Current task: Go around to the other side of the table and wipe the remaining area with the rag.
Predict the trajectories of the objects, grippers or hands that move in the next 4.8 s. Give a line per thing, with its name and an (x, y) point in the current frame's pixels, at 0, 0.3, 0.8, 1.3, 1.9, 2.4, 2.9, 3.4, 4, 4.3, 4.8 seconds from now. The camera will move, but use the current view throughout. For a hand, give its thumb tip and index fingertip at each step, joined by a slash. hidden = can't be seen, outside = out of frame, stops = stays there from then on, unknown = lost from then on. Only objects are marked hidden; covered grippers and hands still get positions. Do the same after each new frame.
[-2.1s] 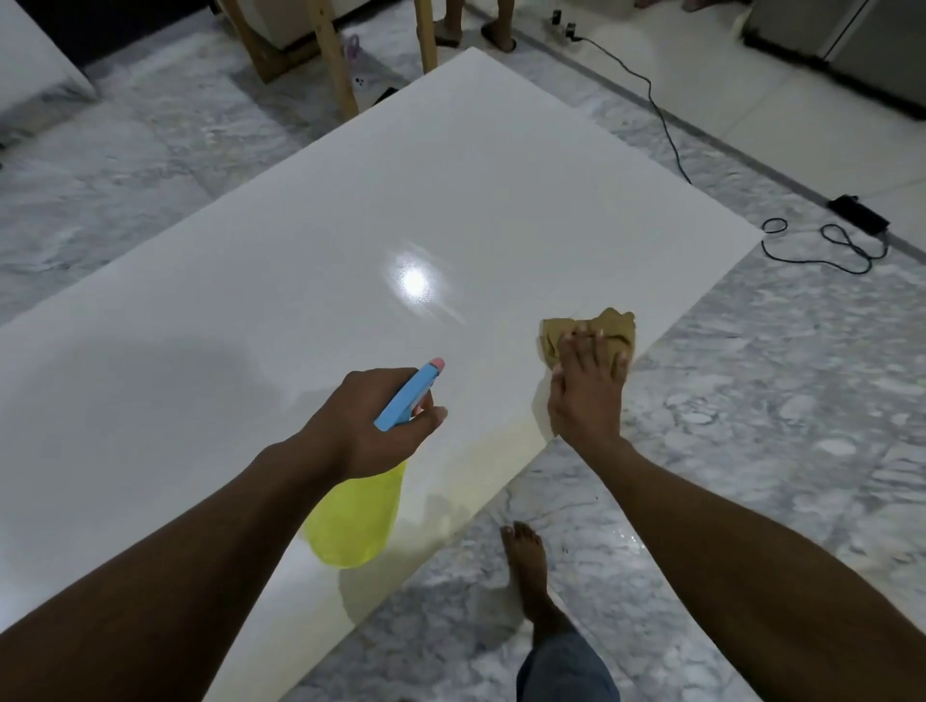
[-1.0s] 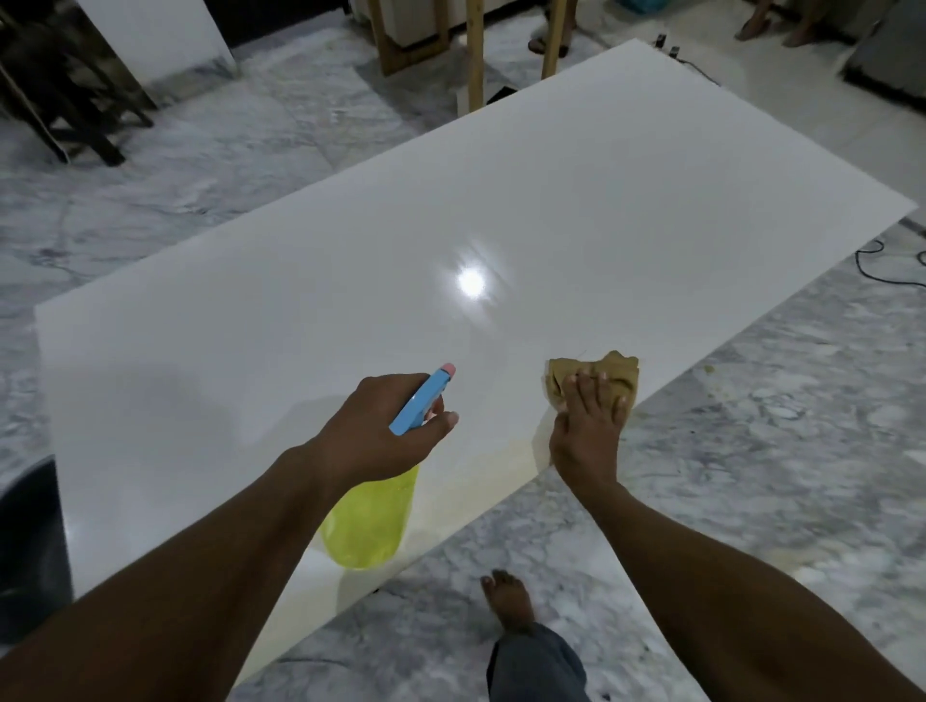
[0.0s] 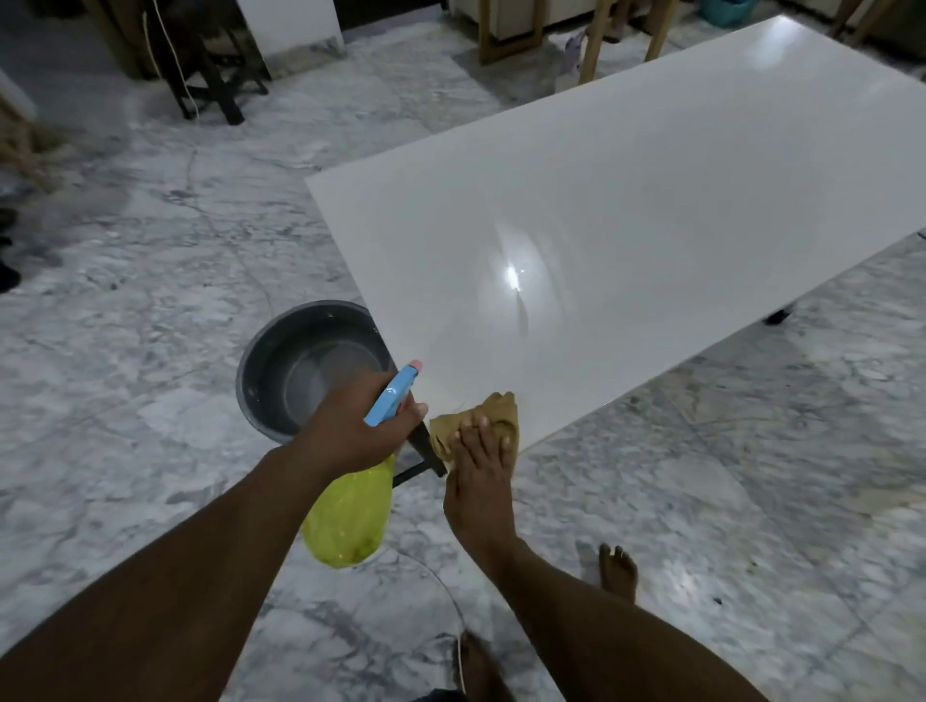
yellow spray bottle with blue trigger head: (356, 494) (357, 498) (579, 407) (857, 267) outside outside outside (902, 140) (684, 303) (586, 323) (471, 360)
tan rag: (476, 426) (469, 440) (725, 330) outside outside outside outside (913, 172) (769, 255) (747, 267) (644, 320)
left hand: (421, 402)/(401, 412) (430, 404)/(407, 419) (691, 350)/(666, 351) outside/(909, 225) outside outside outside (919, 113)/(913, 111) (709, 238)/(696, 249) (622, 256)/(608, 266) (527, 292)/(510, 302)
right hand: (459, 472)/(455, 440) (480, 440)/(459, 440) (793, 296)/(717, 299) outside outside outside outside (893, 189)/(889, 178) (749, 278)/(750, 260) (725, 289)/(730, 271) (622, 342)/(627, 321)

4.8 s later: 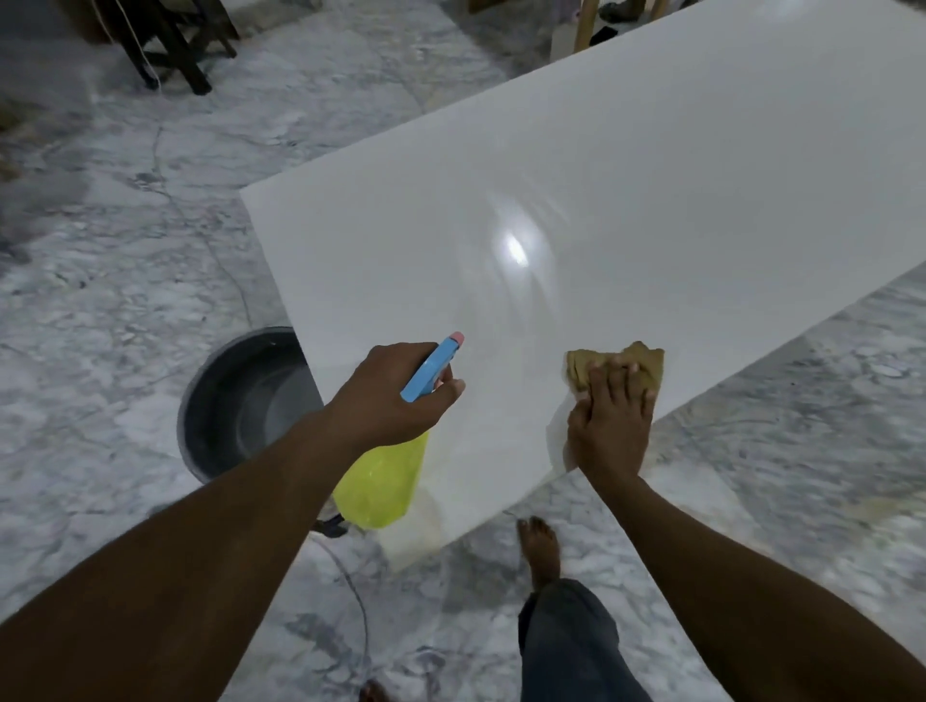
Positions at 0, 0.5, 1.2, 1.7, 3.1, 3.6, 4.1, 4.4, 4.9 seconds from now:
yellow spray bottle with blue trigger head: (385, 466) (134, 658) (237, 664) (760, 452) outside outside outside outside (869, 261)
tan rag: (615, 371) (372, 514) (510, 552) outside outside outside outside outside (882, 273)
left hand: (457, 375)/(437, 388) (237, 556)/(203, 580) (373, 563)/(321, 590) (922, 399)/(916, 401) outside outside outside outside outside
right hand: (588, 397)/(597, 368) (350, 557)/(353, 512) (547, 543)/(503, 524) outside outside outside outside outside (855, 280)/(885, 267)

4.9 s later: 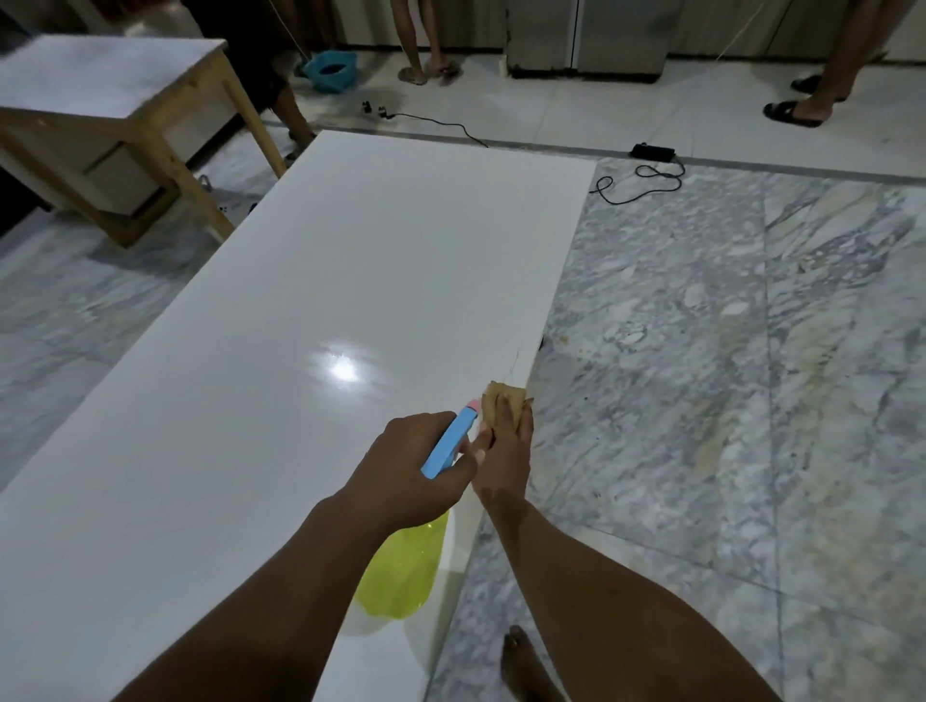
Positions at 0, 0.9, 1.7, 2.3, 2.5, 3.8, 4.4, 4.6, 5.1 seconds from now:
yellow spray bottle with blue trigger head: (407, 550) outside hidden hidden hidden hidden outside outside outside
tan rag: (503, 404) outside outside outside outside outside outside outside outside
left hand: (480, 453)/(465, 456) outside unknown
right hand: (489, 426)/(503, 394) outside outside outside outside outside outside outside outside

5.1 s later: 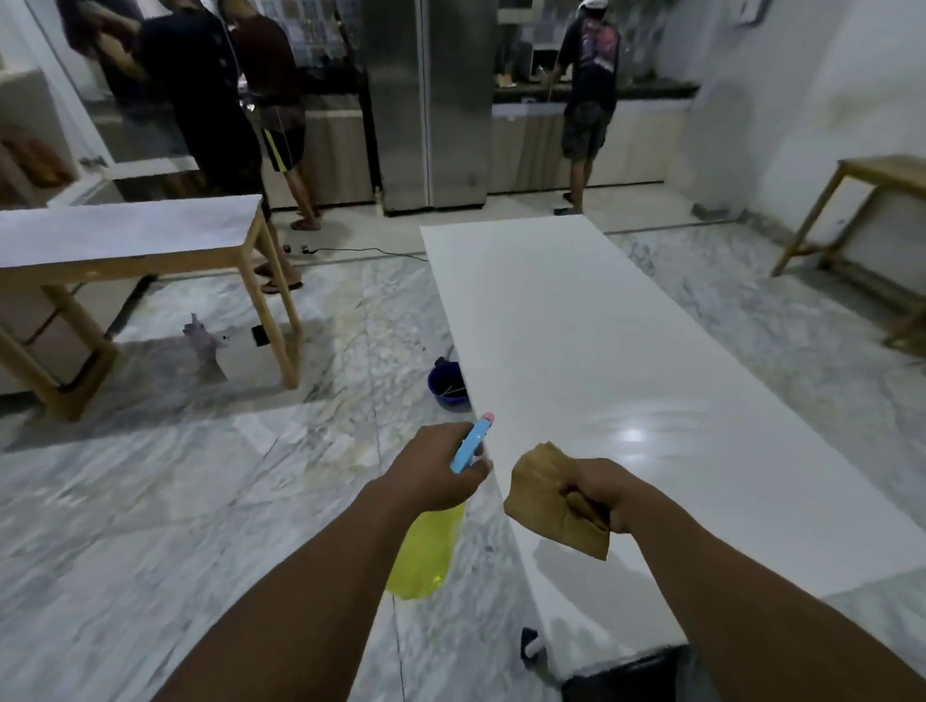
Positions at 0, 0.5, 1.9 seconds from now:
yellow spray bottle with blue trigger head: (430, 533) (510, 456) (564, 422)
tan rag: (554, 499) (616, 496) (594, 503)
left hand: (486, 458)/(474, 461) (571, 422)/(563, 413) (588, 423)/(607, 393)
right hand: (557, 481)/(555, 491) (630, 501)/(624, 495) (552, 510)/(583, 505)

